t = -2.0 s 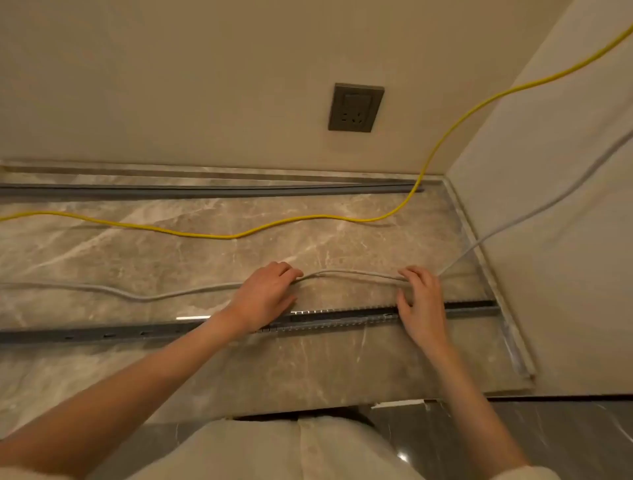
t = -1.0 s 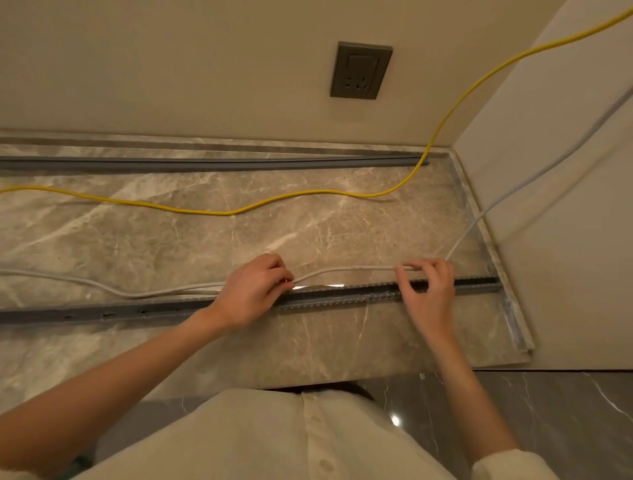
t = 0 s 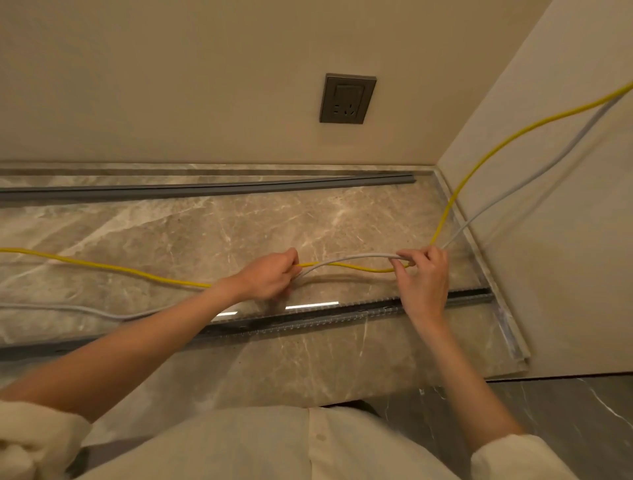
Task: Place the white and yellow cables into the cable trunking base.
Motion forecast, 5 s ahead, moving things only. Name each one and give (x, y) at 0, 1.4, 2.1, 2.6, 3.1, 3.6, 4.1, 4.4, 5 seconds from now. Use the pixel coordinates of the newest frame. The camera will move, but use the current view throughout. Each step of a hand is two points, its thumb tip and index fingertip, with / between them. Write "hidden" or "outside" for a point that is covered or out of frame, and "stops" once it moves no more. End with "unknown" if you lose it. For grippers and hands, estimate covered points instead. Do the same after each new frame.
white cable: (316, 265) (305, 316) (307, 320) (309, 317) (303, 311) (311, 292) (314, 275) stops
yellow cable: (312, 264) (314, 315) (317, 318) (305, 313) (300, 305) (313, 286) (320, 270) (321, 267) (317, 266)
slotted grey trunking base: (183, 335) (183, 335) (183, 335) (183, 335) (183, 335) (204, 313) (184, 298) (183, 293) (192, 289)
left hand: (298, 266)/(292, 270) (296, 321)/(301, 312) (292, 321)/(301, 317) (358, 318)/(371, 294) (344, 312)/(358, 288) (327, 298)/(344, 276) (290, 286)/(312, 267) (290, 284)/(309, 264) (333, 278)/(346, 255)
right hand: (392, 260)/(399, 253) (406, 277)/(407, 281) (405, 285)/(407, 292) (412, 278)/(415, 282) (411, 259)/(426, 262) (438, 253)/(441, 268) (437, 228)/(438, 245) (437, 230)/(432, 251) (433, 230)/(423, 250)

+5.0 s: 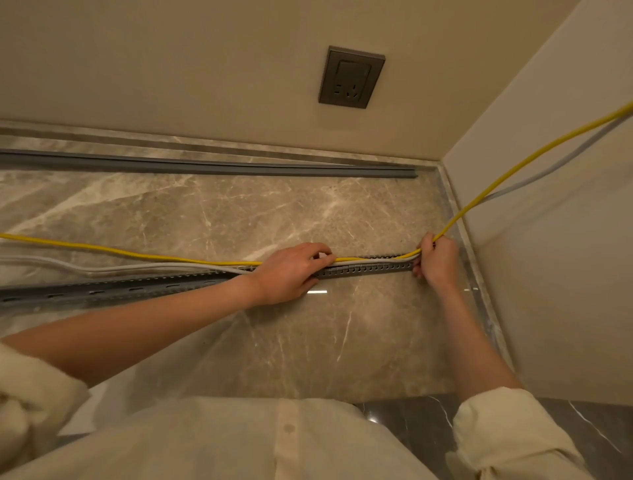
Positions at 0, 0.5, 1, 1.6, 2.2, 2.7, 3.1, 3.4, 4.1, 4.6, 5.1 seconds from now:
white cable: (302, 267) (303, 271) (302, 271) (299, 273) (295, 270) (293, 273) (291, 269) (275, 272) (164, 262) (161, 260) (167, 255)
yellow cable: (302, 261) (303, 263) (302, 265) (289, 266) (300, 265) (298, 265) (296, 263) (279, 261) (138, 261) (167, 263) (168, 259)
slotted grey trunking base: (148, 287) (159, 286) (156, 287) (164, 285) (173, 283) (166, 285) (142, 289) (125, 289) (96, 281) stops
left hand: (318, 276)/(334, 252) (325, 278)/(342, 259) (322, 276)/(338, 261) (349, 274)/(369, 254) (362, 271)/(384, 249) (386, 272)/(393, 251) (322, 277)/(331, 252) (228, 286)/(231, 252) (121, 296)/(92, 262) (125, 283)/(90, 270) (155, 278)/(130, 254)
right hand: (430, 232)/(417, 253) (428, 230)/(423, 247) (429, 233)/(425, 250) (413, 249)/(412, 258) (417, 243)/(416, 254) (433, 246)/(432, 255) (408, 250)/(421, 243) (323, 245)/(327, 231) (186, 252)/(214, 258) (224, 249)/(225, 261) (198, 237)/(202, 248)

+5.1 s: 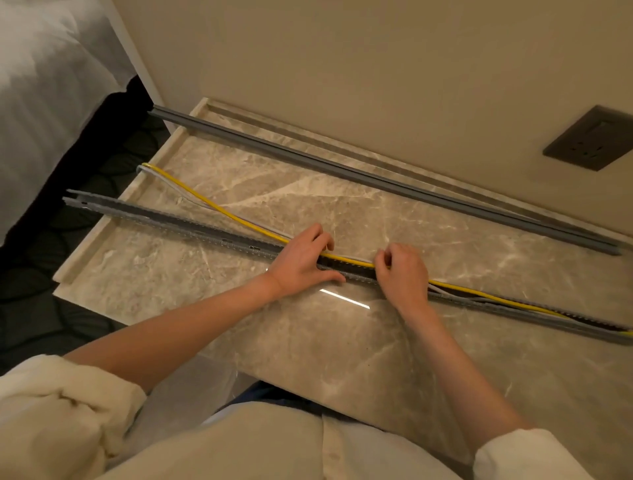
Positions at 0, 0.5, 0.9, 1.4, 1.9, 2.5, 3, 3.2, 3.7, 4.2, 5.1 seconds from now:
white cable: (356, 260) (354, 269) (351, 264) (348, 273) (306, 260) (277, 242) (268, 234) (263, 235) (245, 221) (291, 232) (298, 236)
yellow cable: (356, 263) (354, 273) (351, 267) (348, 275) (334, 272) (268, 243) (268, 235) (263, 233) (245, 222) (287, 227) (295, 232)
slotted grey trunking base: (312, 263) (308, 269) (298, 264) (294, 265) (305, 253) stops
left hand: (346, 277)/(329, 249) (339, 287)/(324, 263) (342, 284)/(326, 257) (329, 279)/(321, 262) (246, 256)/(249, 229) (252, 243)/(247, 231) (248, 238)/(252, 228) (224, 230)/(231, 212) (185, 207)/(194, 191) (185, 192)/(191, 172) (146, 151)/(142, 176)
right hand: (382, 251)/(386, 264) (377, 266)/(386, 278) (376, 257)/(383, 272) (381, 253)/(382, 261) (375, 258)/(377, 257) (264, 247)/(271, 238) (274, 240)/(275, 234) (273, 239)/(274, 235) (249, 221)/(268, 225) (207, 201)/(206, 191) (211, 201)/(208, 197)

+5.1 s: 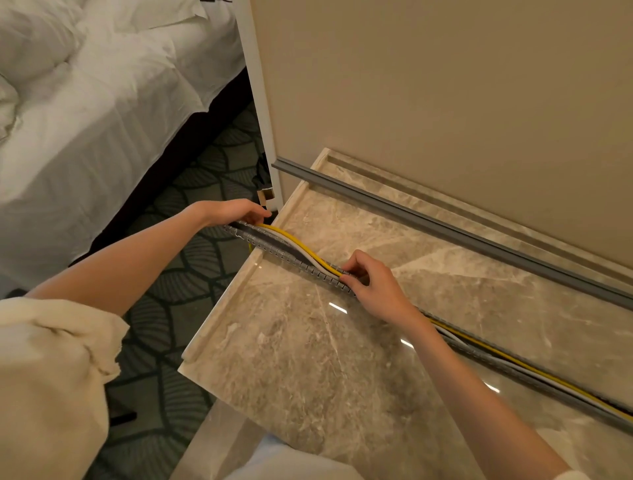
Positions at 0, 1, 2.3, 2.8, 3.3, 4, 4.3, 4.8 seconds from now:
white cable: (445, 333) (446, 327) (457, 333) (448, 329) (466, 339) (452, 331) (449, 329) (484, 347)
yellow cable: (440, 326) (442, 320) (413, 310) (418, 311) (454, 323) (434, 315) (430, 314) (469, 332)
left hand: (270, 209)/(260, 233) (233, 224)/(229, 217) (238, 224)/(229, 222) (238, 223)/(229, 221) (237, 226)/(228, 223) (229, 220)/(233, 218) (230, 221)/(235, 223) (254, 189)/(255, 180)
right hand: (340, 275)/(344, 275) (340, 275)/(344, 278) (284, 246)/(286, 240) (288, 246)/(288, 244) (286, 247)/(288, 254) (289, 243)/(288, 261) (289, 243)/(287, 261) (309, 236)/(304, 233)

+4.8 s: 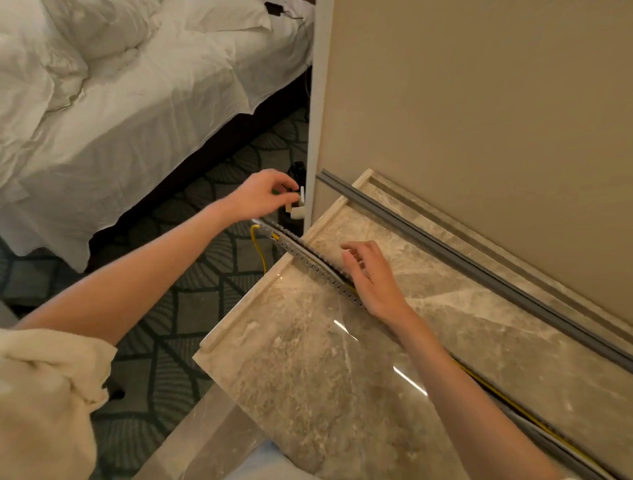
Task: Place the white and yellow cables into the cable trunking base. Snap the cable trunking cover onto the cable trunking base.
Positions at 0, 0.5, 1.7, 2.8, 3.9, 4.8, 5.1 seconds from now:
slotted grey trunking base: (430, 351) (430, 351) (430, 351) (430, 351) (448, 380) (495, 378) (501, 378)
smooth grey trunking cover: (465, 268) (535, 306) (569, 380) (568, 436) outside outside outside
left hand: (299, 196)/(300, 189) (498, 299)/(513, 271) (524, 349)/(523, 342) outside outside outside outside
right hand: (344, 251)/(338, 247) (610, 414)/(614, 403) outside outside outside outside outside

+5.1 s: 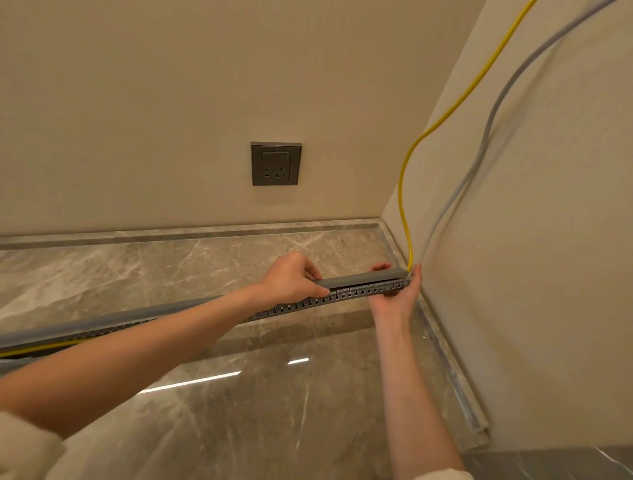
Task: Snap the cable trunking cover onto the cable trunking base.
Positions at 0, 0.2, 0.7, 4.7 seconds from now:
slotted grey trunking base: (168, 324) (169, 324) (164, 326) (105, 352)
smooth grey trunking cover: (168, 309) (169, 310) (163, 315) (76, 344)
left hand: (329, 291)/(320, 280) (333, 293)/(326, 282) (325, 291)/(318, 291) (181, 341)/(185, 326)
right hand: (415, 258)/(388, 259) (415, 260)/(395, 256) (419, 263)/(402, 276) (292, 321)/(268, 308)

